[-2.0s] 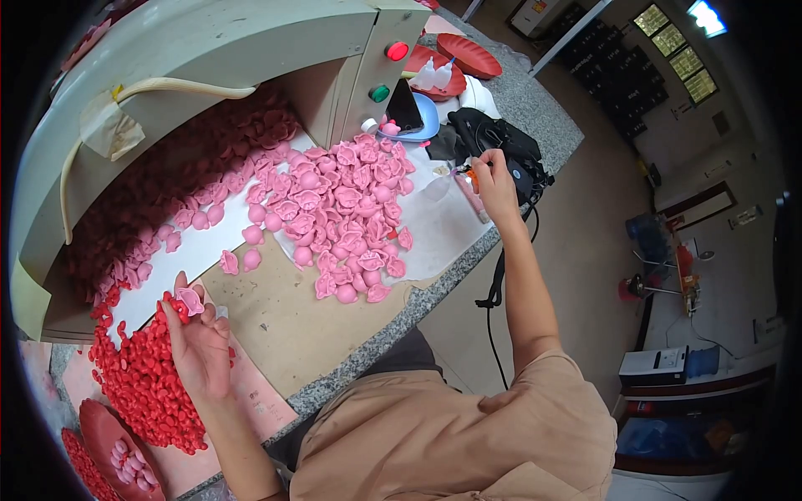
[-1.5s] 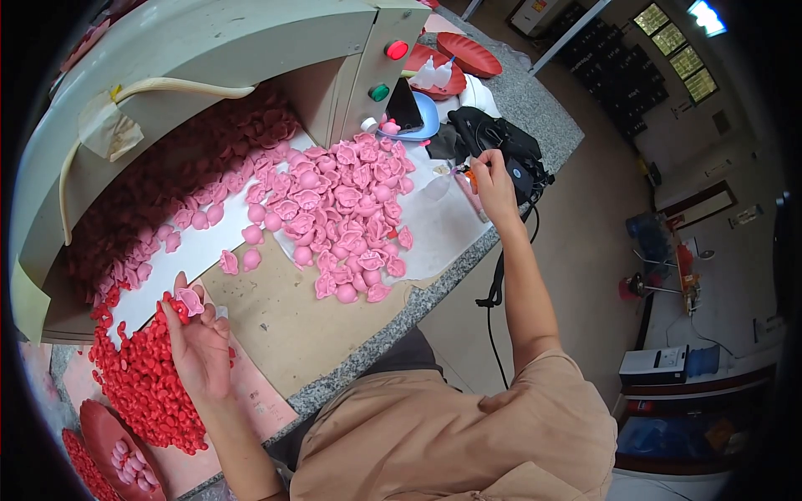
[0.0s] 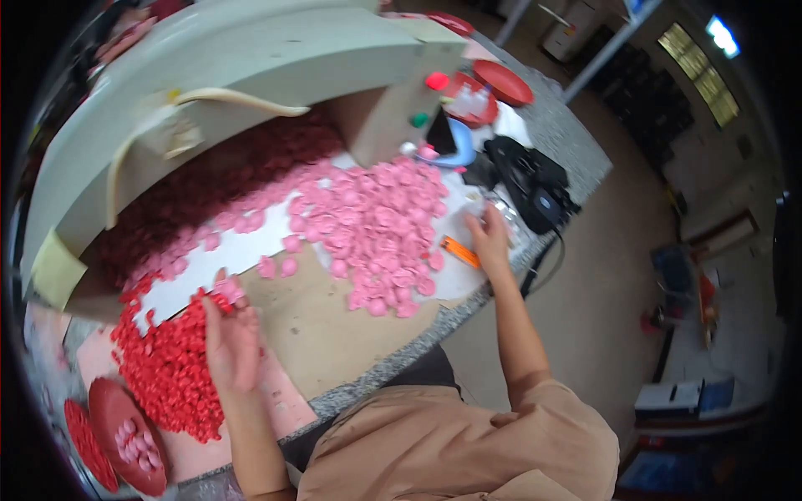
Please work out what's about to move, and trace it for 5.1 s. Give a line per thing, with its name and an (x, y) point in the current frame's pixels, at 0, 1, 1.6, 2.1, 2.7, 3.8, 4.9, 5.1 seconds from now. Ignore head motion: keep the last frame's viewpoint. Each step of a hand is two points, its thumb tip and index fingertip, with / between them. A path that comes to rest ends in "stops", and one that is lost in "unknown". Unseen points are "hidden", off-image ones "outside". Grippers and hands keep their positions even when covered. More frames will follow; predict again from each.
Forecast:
translucent glue bottle with purple nozzle: (474, 213) (322, 346) (316, 239) (310, 248) (310, 250) hidden (310, 250) (311, 251)
pink plastic half shell with red piece: (226, 293) (236, 293) (264, 289) (270, 290) stops
left hand: (202, 301)/(222, 270) (210, 301)/(228, 271) (241, 289)/(264, 271) (249, 290)/(269, 275) stops
right hand: (469, 218)/(478, 211) (337, 341)/(299, 349) (309, 231)/(312, 234) (297, 252)/(307, 247) (296, 255)/(308, 250) unknown

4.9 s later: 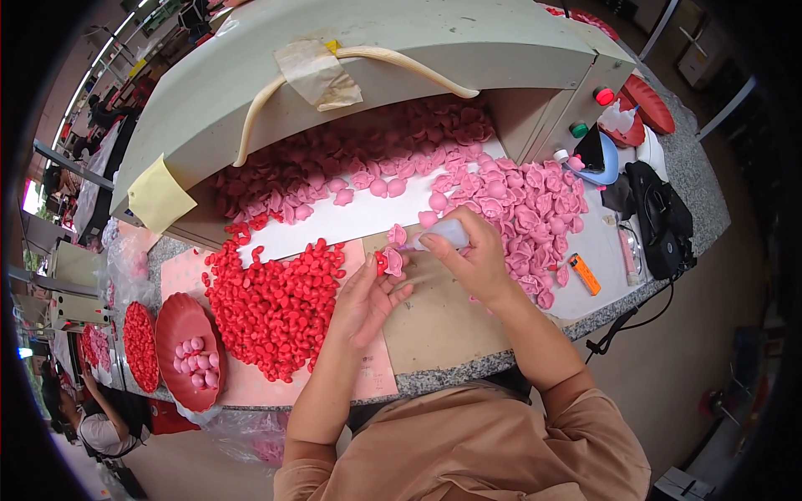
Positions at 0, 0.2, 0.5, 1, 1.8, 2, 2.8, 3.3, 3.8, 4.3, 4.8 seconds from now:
left hand: (369, 258)/(391, 253) (370, 260)/(392, 250) (376, 262)/(390, 240) (388, 267)/(389, 237) (400, 273)/(389, 239) (397, 272)/(388, 238) unknown

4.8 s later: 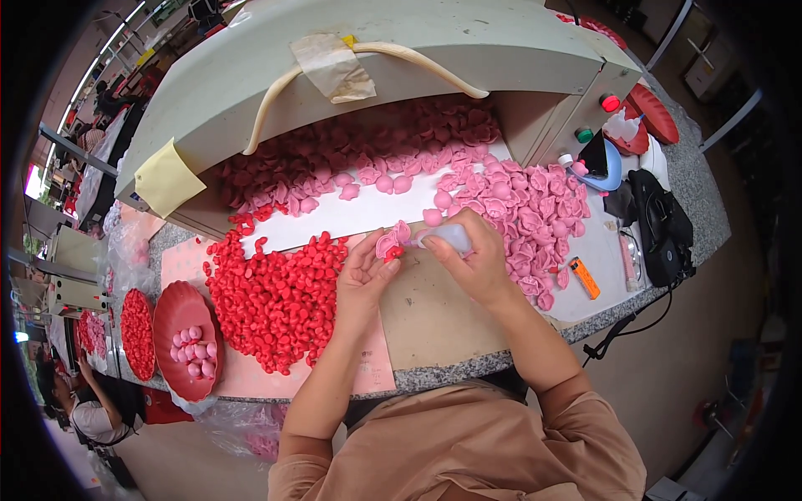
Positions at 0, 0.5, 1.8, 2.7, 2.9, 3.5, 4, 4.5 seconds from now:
translucent glue bottle with purple nozzle: (445, 238) (445, 234) (451, 227) (450, 225) (446, 230) (441, 236) (440, 236) (460, 221)
left hand: (397, 265)/(380, 230) (392, 261)/(378, 231) (385, 257)/(376, 229) (365, 250)/(386, 229) stops
right hand: (429, 241)/(443, 232) (431, 237)/(444, 229) (438, 227)/(451, 225) (443, 222)/(444, 220) (439, 222)/(444, 227) (431, 233)/(438, 231) (430, 234)/(438, 231) (453, 220)/(458, 220)

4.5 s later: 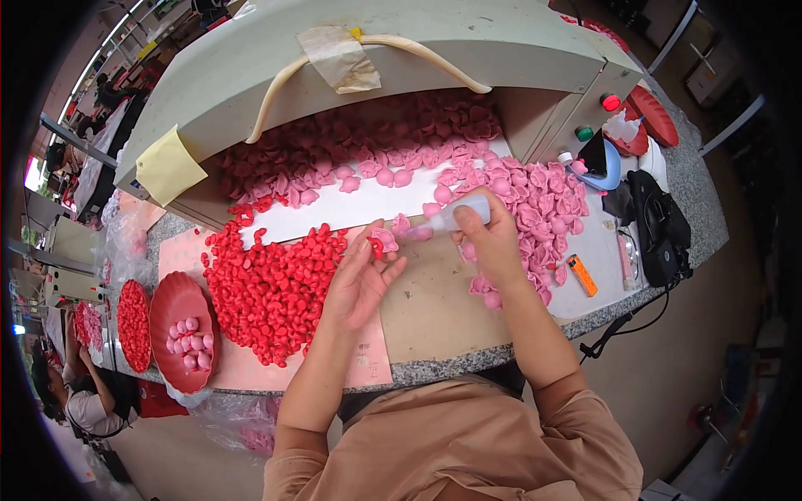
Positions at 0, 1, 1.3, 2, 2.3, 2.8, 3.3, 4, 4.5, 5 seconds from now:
translucent glue bottle with purple nozzle: (459, 214) (458, 196) (464, 206) (481, 287) (435, 260) (444, 267) (455, 252) (435, 257) (441, 250) (433, 267)
pink plastic half shell with red piece: (382, 242) (308, 223) (312, 222) (320, 226) (319, 223) (339, 220) (364, 229) (389, 250) (398, 253) (396, 260)
pink plastic half shell: hidden hidden (432, 210) (418, 256) (412, 276) (422, 273) (421, 250) (396, 247) (405, 250) (403, 258)
left hand: (366, 243)/(381, 223) (287, 231)/(305, 215) (290, 229)/(312, 215) (297, 232)/(319, 215) (294, 231)/(314, 212) (316, 230)/(334, 206) (344, 234)/(361, 211) (377, 249)/(392, 229) (387, 262)/(389, 238) (398, 273)/(394, 249)
right hand: (452, 213)/(457, 213) (431, 205)/(438, 200) (440, 214)/(443, 209) (478, 292)/(466, 274) (414, 277)/(421, 271) (431, 281)/(423, 260) (429, 263)/(420, 237) (404, 265)/(392, 237) (406, 267)/(399, 230) (406, 276)/(399, 244)

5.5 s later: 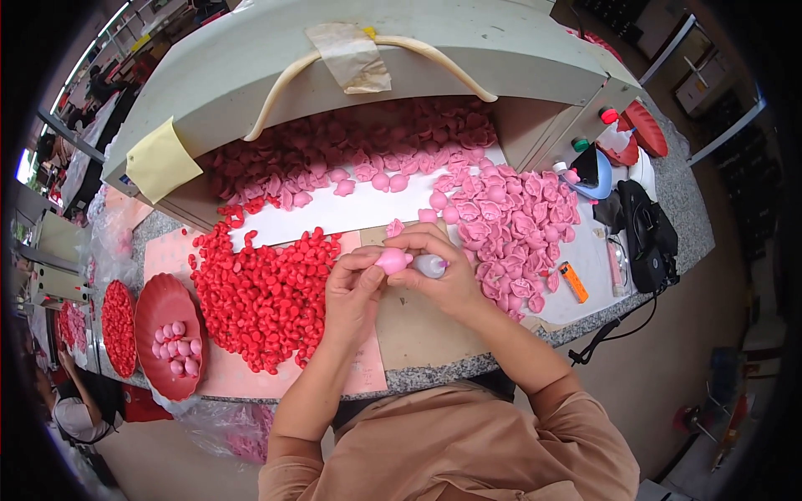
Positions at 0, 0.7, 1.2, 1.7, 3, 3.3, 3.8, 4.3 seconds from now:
translucent glue bottle with purple nozzle: (430, 266) (430, 272) (438, 261) (437, 262) (454, 224) (398, 247) (420, 235) (419, 234)
pink plastic half shell with red piece: (391, 262) (390, 266) (386, 263) (385, 266) (339, 236) (348, 242) (366, 255) (368, 257)
pink plastic half shell: (393, 261) (392, 265) (388, 262) (386, 265) (337, 238) (346, 243) (365, 255) (367, 257)
crumpled white tissue: hidden hidden hidden hidden (411, 203) (350, 233) (375, 222) (373, 225)
left hand: (377, 272)/(373, 260) (375, 274)/(374, 259) (387, 277)/(376, 244) (389, 281)/(377, 251) (347, 247)/(328, 219) (365, 255)/(351, 235) (375, 267)/(360, 240) (377, 269)/(365, 243)
right hand: (390, 283)/(391, 247) (393, 286)/(394, 248) (399, 279)/(397, 254) (395, 275)/(393, 264) (406, 234)/(406, 231) (375, 243)/(375, 236) (389, 243)/(387, 241) (389, 246)/(388, 244)

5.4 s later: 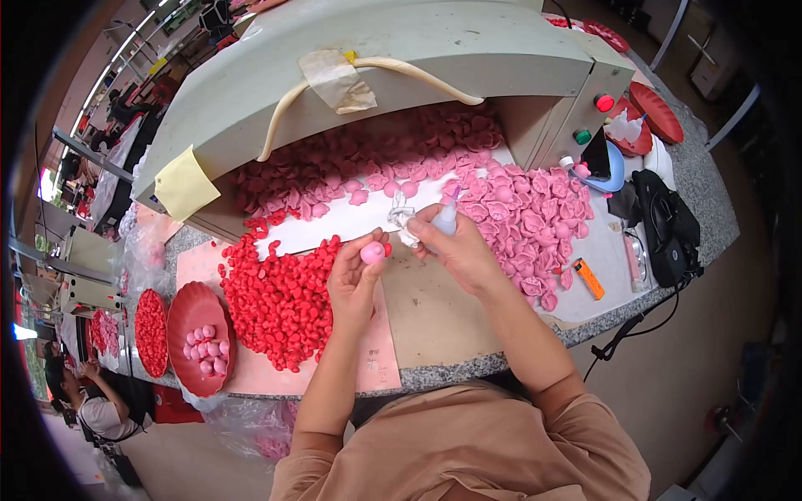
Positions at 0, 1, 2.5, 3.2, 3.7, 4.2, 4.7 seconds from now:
translucent glue bottle with purple nozzle: (446, 219) (436, 236) (422, 246) (428, 244) (427, 243) (425, 251) (424, 259)
pink plastic half shell with red piece: (375, 253) (356, 248) (373, 242) (381, 248) stops
pink plastic half shell: (372, 253) (353, 248) (370, 243) (381, 248) stops
crumpled white tissue: (403, 220) (408, 247) (401, 303) stops
left hand: (383, 262)/(371, 235) (348, 256)/(357, 232) (377, 254)/(366, 230) (388, 260)/(370, 236) (387, 263)/(372, 240) (386, 266)/(372, 242) (380, 266)/(375, 249)
right hand: (412, 229)/(414, 230) (412, 252)/(414, 248) (389, 252)/(386, 231) (396, 246)/(389, 234) (396, 248)/(387, 235) (393, 256)/(383, 236) (388, 265)/(381, 240)

